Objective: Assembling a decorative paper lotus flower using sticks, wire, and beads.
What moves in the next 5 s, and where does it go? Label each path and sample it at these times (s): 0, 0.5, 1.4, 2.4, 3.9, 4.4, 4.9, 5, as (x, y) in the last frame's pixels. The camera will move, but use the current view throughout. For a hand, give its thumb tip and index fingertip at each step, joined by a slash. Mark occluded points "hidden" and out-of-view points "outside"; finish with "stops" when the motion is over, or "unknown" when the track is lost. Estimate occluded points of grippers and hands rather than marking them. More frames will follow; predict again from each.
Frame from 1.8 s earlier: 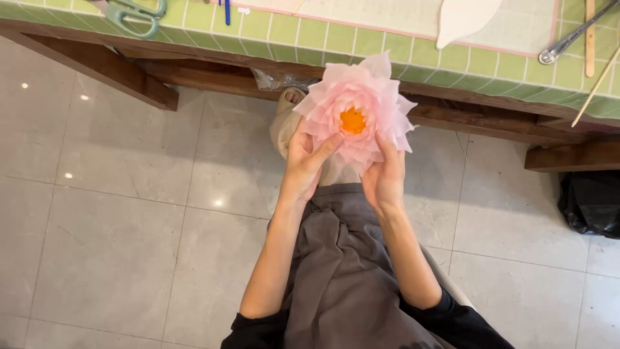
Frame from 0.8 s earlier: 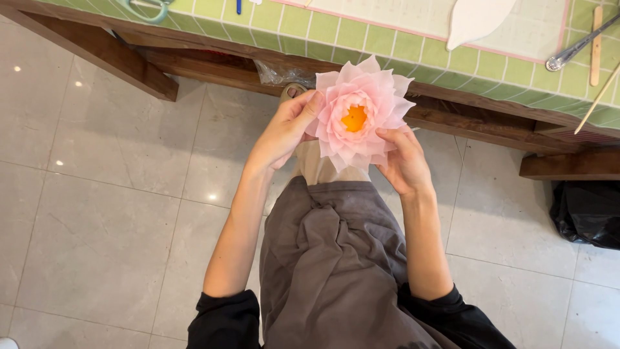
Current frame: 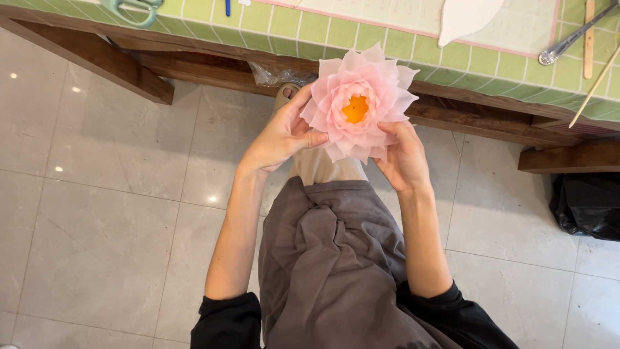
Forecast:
pink lotus flower: (357, 107) (356, 104) (353, 104) (371, 87) (356, 105) (356, 106) (358, 100) (362, 91)
left hand: (329, 138)/(325, 81) (333, 138)/(326, 79) (336, 89)/(342, 72) (362, 122)/(339, 65) (322, 60)/(326, 74) (330, 66)/(324, 52) (332, 71)/(315, 38) (336, 90)/(308, 45)
right hand: (385, 124)/(371, 106) (381, 124)/(375, 99) (395, 108)/(373, 93) (382, 98)/(380, 80) (360, 132)/(363, 100) (362, 134)/(365, 101) (379, 116)/(373, 93) (387, 104)/(374, 86)

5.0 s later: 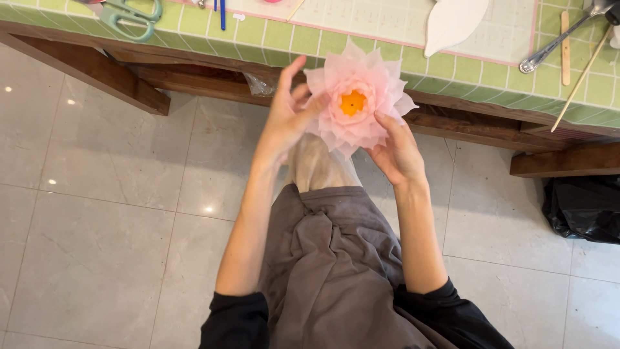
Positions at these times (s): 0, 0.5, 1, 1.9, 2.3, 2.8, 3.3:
pink lotus flower: (355, 101) (362, 92) (362, 43) outside outside stops
left hand: (330, 100)/(304, 58) (350, 145)/(302, 79) (329, 41)/(330, 30) outside outside outside outside
right hand: (379, 114)/(366, 97) (380, 114)/(372, 98) (395, 60)/(372, 45) outside/(386, 4) (494, 16)/(447, 13) outside outside

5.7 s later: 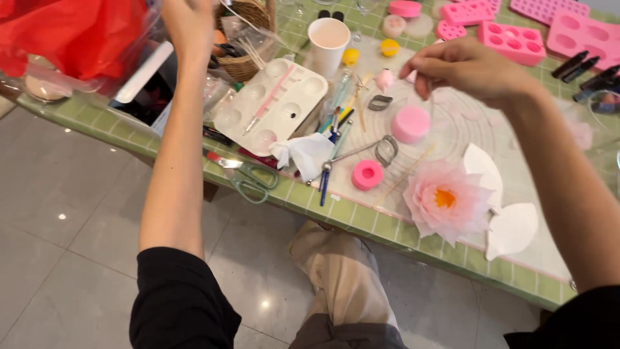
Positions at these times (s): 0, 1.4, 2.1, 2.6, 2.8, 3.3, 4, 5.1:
green-handled scissors: (241, 170) (241, 170) (241, 170) (241, 170) (241, 170) (241, 170) (246, 160) (254, 180)
bundle of white wick string: hidden hidden (350, 123) (356, 125) (356, 126) (310, 130) (253, 136) (265, 135)
right hand: (417, 63)/(405, 77) (451, 290)/(444, 274) (387, 212)/(391, 205) (386, 212)/(388, 209) (384, 212)/(386, 210) (330, 213)/(329, 201) (262, 178)/(261, 149) (250, 189)/(252, 185)

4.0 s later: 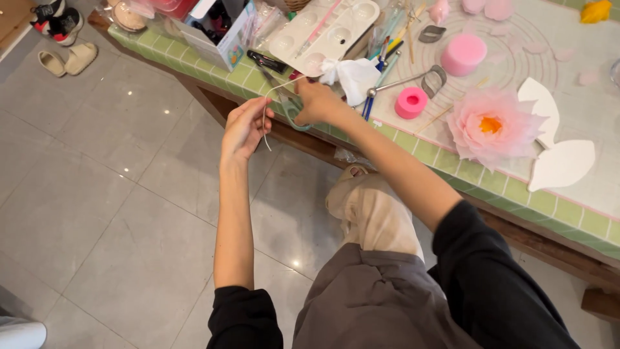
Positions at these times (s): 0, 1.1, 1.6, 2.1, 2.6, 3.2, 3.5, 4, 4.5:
green-handled scissors: (287, 99) (297, 111) (299, 107) (273, 79) (311, 67) stops
bundle of white wick string: (291, 81) (302, 82) outside outside outside outside outside (305, 10) outside
short piece of white wick: hidden hidden hidden hidden (288, 69) (377, 30) outside outside outside
left hand: (261, 101)/(268, 101) (271, 90)/(272, 94) (272, 85)/(272, 87) (256, 81)/(257, 83) (274, 72)/(277, 70) outside outside outside outside
right hand: (301, 119)/(300, 90) (294, 118)/(294, 120) (296, 117)/(295, 120) (290, 101)/(296, 81) (280, 93)/(282, 81) (372, 46)/(364, 48) (369, 0)/(360, 4) outside outside

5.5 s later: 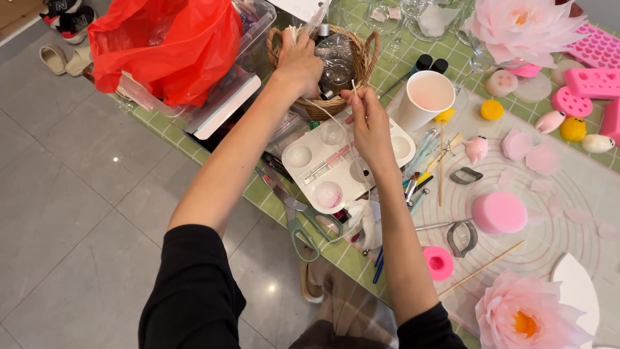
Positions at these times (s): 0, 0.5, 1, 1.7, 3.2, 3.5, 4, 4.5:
bundle of white wick string: (291, 35) (285, 31) (285, 48) (300, 31) hidden (291, 60) (291, 60) hidden
short piece of white wick: (355, 87) (352, 88) (351, 89) (351, 87) hidden (494, 101) (368, 186) (377, 213)
clear bag of metal pieces: hidden hidden hidden hidden hidden hidden (297, 163) (285, 166)
left hand: (312, 94)/(307, 74) (309, 77)/(310, 71) (307, 91)/(305, 81) (301, 77)/(303, 79) (329, 74)/(328, 73) (293, 165)/(281, 146) (307, 165)/(304, 149) (287, 177)/(279, 152)
right hand: (353, 95)/(351, 101) (353, 96)/(351, 102) (351, 96)/(349, 102) (351, 95)/(349, 99) (378, 91)/(372, 93) (478, 115)/(467, 117) (367, 196)/(363, 193) (373, 220)/(369, 213)

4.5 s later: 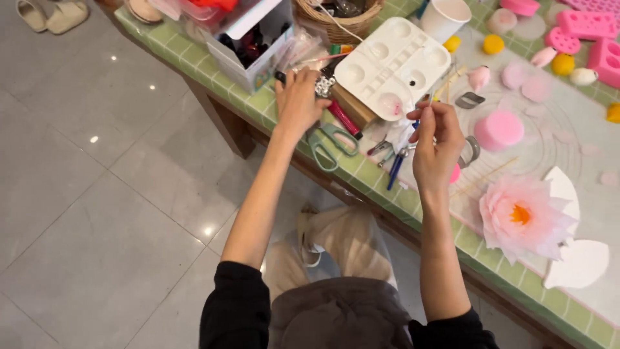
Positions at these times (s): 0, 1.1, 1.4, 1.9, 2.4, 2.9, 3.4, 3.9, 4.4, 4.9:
short piece of white wick: (430, 101) (445, 187) (454, 224) (491, 329) (470, 345) (465, 327) (470, 306) (461, 296) (487, 304) (460, 319)
clear bag of metal pieces: (324, 86) (299, 35) (360, 97) (510, 300) outside (438, 342) (458, 303) (454, 299) (421, 309) (426, 308)
left hand: (325, 97)/(319, 70) (289, 18)/(291, 18) (362, 73)/(364, 65) (503, 275)/(493, 255) outside/(447, 344) (453, 342)/(451, 343) (453, 320)/(450, 314) (447, 309)/(460, 301) (408, 304)/(419, 285) (425, 295)/(435, 296)
right hand: (427, 107)/(421, 104) (445, 198)/(431, 194) (429, 232)/(433, 212) (487, 322)/(493, 315) outside/(435, 338) (447, 332)/(436, 327) (460, 313)/(448, 311) (456, 307)/(443, 303) (458, 311)/(472, 281) (445, 329)/(437, 301)

